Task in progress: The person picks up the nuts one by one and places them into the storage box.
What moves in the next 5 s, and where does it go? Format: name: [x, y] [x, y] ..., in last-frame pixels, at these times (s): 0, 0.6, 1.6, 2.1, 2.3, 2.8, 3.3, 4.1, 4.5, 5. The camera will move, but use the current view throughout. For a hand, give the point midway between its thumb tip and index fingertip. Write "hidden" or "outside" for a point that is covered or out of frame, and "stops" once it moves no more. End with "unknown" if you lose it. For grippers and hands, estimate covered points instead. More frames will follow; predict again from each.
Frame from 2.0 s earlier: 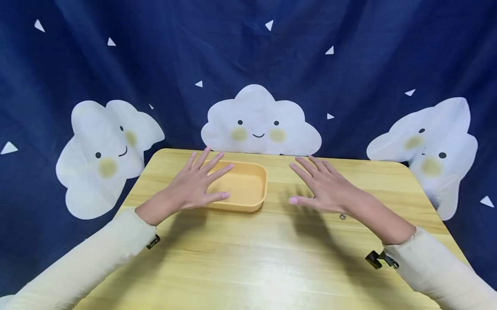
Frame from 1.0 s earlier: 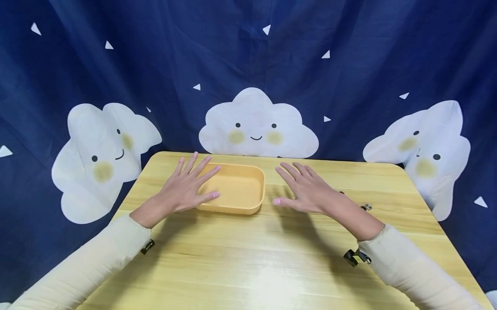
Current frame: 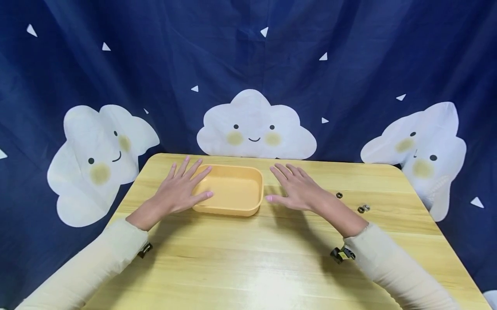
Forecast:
orange plastic storage box: [227, 189] [227, 189] [227, 189] [227, 189] [227, 189] [227, 189] [226, 189] [225, 189] [227, 191] [236, 195]

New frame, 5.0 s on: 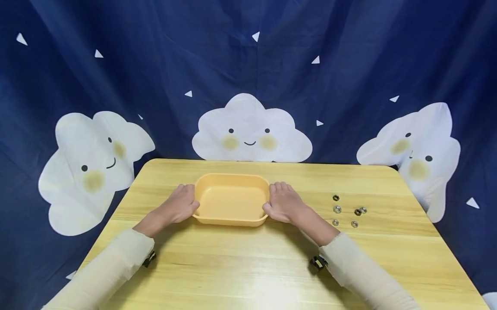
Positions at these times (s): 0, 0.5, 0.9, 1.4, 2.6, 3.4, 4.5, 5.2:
orange plastic storage box: [231, 199] [238, 200] [247, 202] [253, 204] [258, 205] stops
left hand: [191, 200] [198, 202] [206, 201] [212, 206] [217, 208] stops
right hand: [269, 199] [277, 201] [286, 203] [292, 203] [298, 205] [293, 198] [313, 197] [326, 198]

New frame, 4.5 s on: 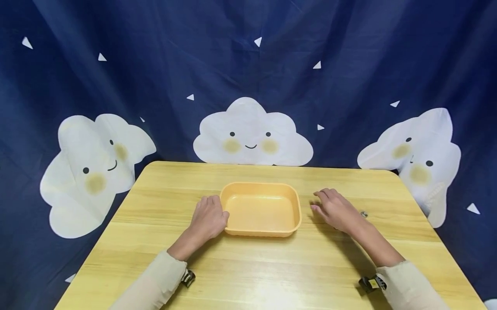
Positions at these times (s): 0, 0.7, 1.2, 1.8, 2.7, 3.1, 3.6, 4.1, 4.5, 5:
black metal nut: hidden hidden hidden [336, 202] [336, 201] [336, 199] [334, 197] [330, 194] [328, 191] [323, 188]
right hand: [314, 201] [326, 201] [332, 201] [335, 204] [336, 204] [336, 203] [333, 198] [329, 196] [328, 192] [324, 190]

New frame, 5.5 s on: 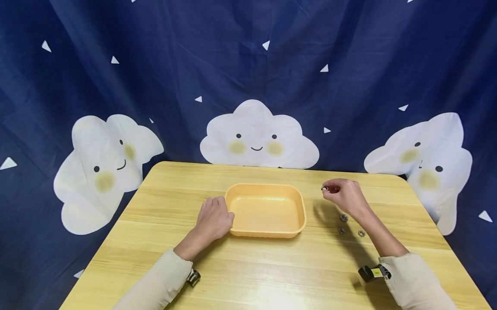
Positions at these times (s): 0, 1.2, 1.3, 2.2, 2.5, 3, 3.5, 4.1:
black metal nut: [324, 189] [305, 188] [303, 188] [285, 194] [280, 197] [276, 202] [276, 208] [276, 209]
right hand: [324, 189] [305, 189] [303, 189] [284, 196] [279, 199] [276, 205] [275, 212] [276, 212]

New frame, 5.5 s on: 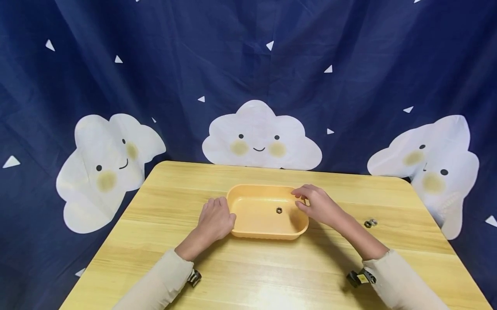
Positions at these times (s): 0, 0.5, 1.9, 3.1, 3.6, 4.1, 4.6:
right hand: [294, 199] [308, 201] [342, 210] [343, 220] stops

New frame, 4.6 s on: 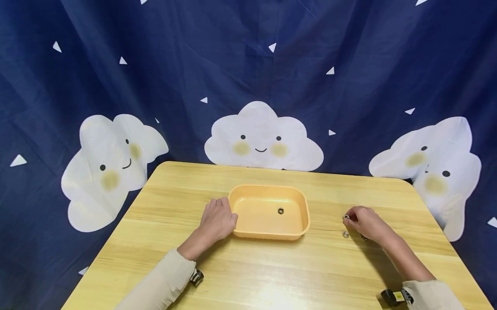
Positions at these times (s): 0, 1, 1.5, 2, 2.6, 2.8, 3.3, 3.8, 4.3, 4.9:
silver metal nut: [346, 218] [345, 214] [343, 204] [334, 198] [323, 193] [320, 193] [309, 193] [294, 195] [284, 197] [274, 205]
right hand: [345, 222] [342, 217] [341, 207] [333, 199] [322, 195] [319, 195] [307, 195] [294, 198] [282, 200] [273, 209]

